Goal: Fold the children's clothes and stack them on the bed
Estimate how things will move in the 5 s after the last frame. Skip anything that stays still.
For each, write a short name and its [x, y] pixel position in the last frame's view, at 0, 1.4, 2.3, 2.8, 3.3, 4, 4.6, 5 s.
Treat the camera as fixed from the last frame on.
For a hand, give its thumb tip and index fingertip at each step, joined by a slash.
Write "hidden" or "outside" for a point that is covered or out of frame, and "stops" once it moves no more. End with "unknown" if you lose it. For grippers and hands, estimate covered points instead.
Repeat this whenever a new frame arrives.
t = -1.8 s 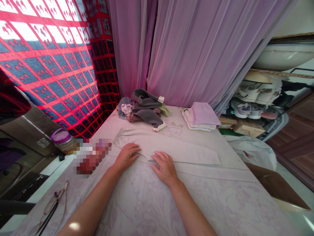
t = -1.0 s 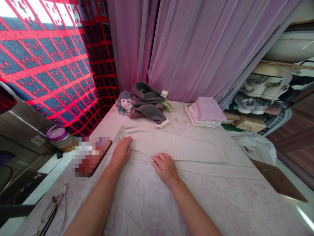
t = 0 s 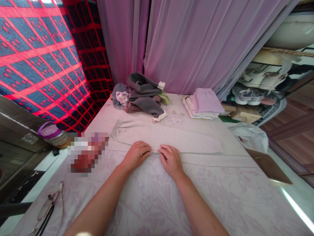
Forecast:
left hand: [152, 153]/[154, 153] [152, 154]/[155, 153] [151, 154]/[154, 153] [151, 155]/[156, 152] [151, 154]/[155, 152] [151, 154]/[155, 152] [151, 155]/[156, 152] [148, 150]/[151, 143]
right hand: [162, 153]/[157, 152] [166, 125]/[165, 125] [177, 142]/[177, 135] [217, 144]/[220, 144] [215, 143]/[220, 147] [218, 143]/[222, 137] [187, 142]/[188, 135] [174, 135]/[175, 127]

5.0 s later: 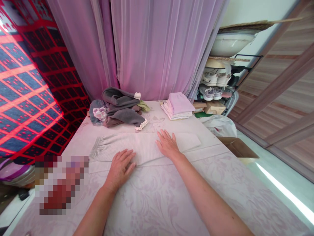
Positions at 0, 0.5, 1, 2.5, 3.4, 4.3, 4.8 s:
left hand: [134, 163]/[136, 154] [124, 158]/[123, 150] [115, 156]/[111, 150] [102, 156]/[97, 149] [106, 158]/[99, 150] stops
right hand: [156, 141]/[157, 133] [134, 144]/[134, 135] [120, 144]/[120, 136] [110, 140]/[108, 139] [105, 138]/[106, 140] [109, 139]/[107, 138] [126, 136]/[127, 135]

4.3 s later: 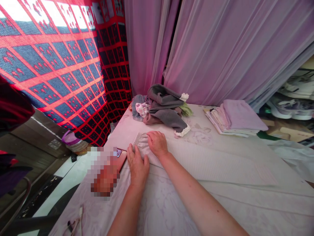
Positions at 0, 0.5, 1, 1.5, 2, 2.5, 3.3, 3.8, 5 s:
left hand: [144, 155]/[138, 145] [145, 156]/[139, 145] [145, 155]/[138, 145] [145, 155]/[138, 145] [144, 157]/[138, 146] [143, 158]/[138, 146] [147, 158]/[145, 147] [162, 152]/[161, 143] [186, 160]/[181, 147]
right hand: [149, 137]/[146, 134] [165, 137]/[165, 136] [167, 139]/[166, 141] [166, 138]/[166, 138] [167, 134]/[167, 134] [157, 156]/[156, 152] [163, 153]/[162, 145] [164, 151]/[163, 142] [252, 168]/[245, 160]

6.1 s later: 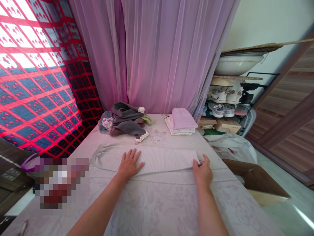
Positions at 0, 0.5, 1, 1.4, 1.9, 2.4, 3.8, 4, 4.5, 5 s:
left hand: [143, 163]/[140, 152] [146, 165]/[142, 154] [150, 166]/[145, 155] [141, 162]/[136, 152] [115, 166]/[115, 158] [101, 164]/[100, 158] [101, 158]/[99, 153] [118, 164]/[119, 156] [108, 166]/[110, 167] [107, 161]/[109, 162]
right hand: [195, 160]/[203, 155] [203, 159]/[211, 154] [204, 159]/[214, 155] [184, 158]/[185, 152] [140, 182]/[138, 176] [141, 178]/[138, 177] stops

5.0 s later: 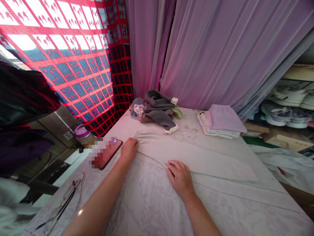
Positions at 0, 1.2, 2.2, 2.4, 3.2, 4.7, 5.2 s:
left hand: [137, 143]/[139, 144] [123, 135]/[125, 140] [129, 145]/[131, 142] [128, 146]/[131, 142] [130, 148]/[134, 142] stops

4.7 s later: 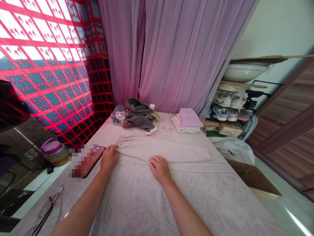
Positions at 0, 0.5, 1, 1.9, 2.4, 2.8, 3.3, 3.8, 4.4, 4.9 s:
left hand: [115, 152]/[118, 147] [115, 151]/[118, 147] [115, 151]/[118, 146] [115, 151]/[118, 146] [115, 152]/[118, 146] [115, 152]/[118, 146] [115, 152]/[118, 146] [115, 152]/[117, 146] [115, 152]/[118, 146] [107, 153]/[107, 146]

